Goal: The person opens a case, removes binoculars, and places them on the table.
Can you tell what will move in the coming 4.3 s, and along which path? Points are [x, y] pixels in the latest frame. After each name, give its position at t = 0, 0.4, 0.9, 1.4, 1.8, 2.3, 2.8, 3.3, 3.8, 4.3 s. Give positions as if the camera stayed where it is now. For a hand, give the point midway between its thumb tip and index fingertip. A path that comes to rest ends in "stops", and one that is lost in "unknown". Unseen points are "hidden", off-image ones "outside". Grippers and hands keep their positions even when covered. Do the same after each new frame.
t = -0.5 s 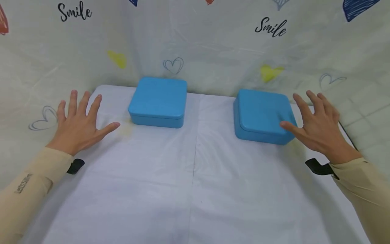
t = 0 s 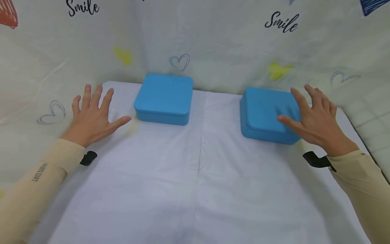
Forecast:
left hand: [124, 102] [139, 101] [160, 98] [178, 99] [193, 104] [213, 110] [237, 114] [252, 113] [262, 116] [261, 115]
right hand: [292, 102] [294, 105] [296, 111] [296, 115] [297, 119] [297, 121] [298, 121] [305, 122] stops

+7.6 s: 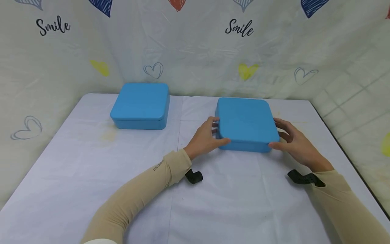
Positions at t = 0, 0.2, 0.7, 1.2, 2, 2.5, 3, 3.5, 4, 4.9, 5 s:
blue case lid: [247, 119] [247, 121] [248, 124] [249, 128] [249, 132] [249, 135] [251, 138] [251, 141] [253, 144] [257, 152] [257, 152]
blue case base: [246, 146] [246, 147] [248, 152] [248, 156] [249, 161] [249, 164] [251, 168] [251, 171] [253, 175] [257, 184] [257, 185]
left hand: [229, 129] [230, 130] [230, 135] [230, 139] [231, 145] [231, 147] [231, 152] [231, 156] [232, 160] [235, 168] [235, 169]
right hand: [277, 131] [277, 132] [279, 136] [280, 140] [282, 145] [282, 148] [283, 151] [285, 154] [287, 158] [292, 166] [293, 167]

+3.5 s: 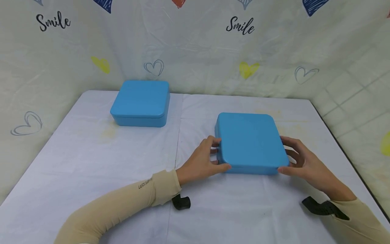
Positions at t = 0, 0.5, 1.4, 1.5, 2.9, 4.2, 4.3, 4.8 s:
blue case lid: [251, 139] [253, 142] [256, 150] [256, 151] [261, 160] stops
blue case base: [250, 169] [252, 173] [256, 182] [256, 183] [261, 194] stops
left hand: [231, 154] [232, 158] [235, 166] [235, 167] [238, 178] [233, 153] stops
right hand: [284, 153] [287, 157] [292, 164] [292, 165] [299, 173] [287, 140] stops

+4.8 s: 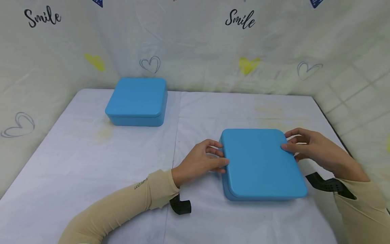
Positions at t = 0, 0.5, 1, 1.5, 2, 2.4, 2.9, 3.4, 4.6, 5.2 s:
right hand: [290, 141] [290, 143] [291, 143] [291, 143] [291, 143] [291, 143] [291, 143] [291, 142] [298, 142] [300, 139]

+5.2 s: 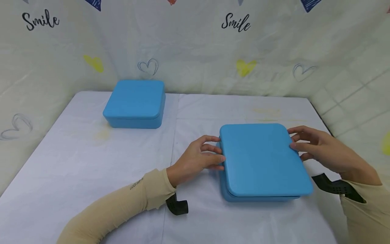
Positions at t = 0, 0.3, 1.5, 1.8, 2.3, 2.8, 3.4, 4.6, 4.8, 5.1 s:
blue case lid: [264, 159] [259, 156] [257, 137] [256, 132] [256, 125] [254, 119] [250, 114] [242, 106] stops
left hand: [227, 149] [225, 144] [223, 125] [222, 121] [223, 114] [222, 109] [219, 106] [215, 97] stops
right hand: [295, 139] [292, 139] [296, 120] [294, 115] [292, 108] [290, 103] [285, 99] [274, 92] stops

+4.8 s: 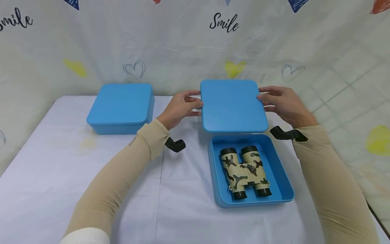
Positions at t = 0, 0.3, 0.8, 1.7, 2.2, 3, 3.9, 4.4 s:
blue case lid: [233, 105] [233, 105] [231, 107] [228, 115] [226, 117] stops
left hand: [207, 97] [207, 98] [207, 99] [206, 108] [206, 111] [207, 113] [216, 127] [219, 135]
right hand: [264, 93] [263, 92] [259, 94] [255, 104] [253, 109] [252, 111] [258, 117] [257, 128]

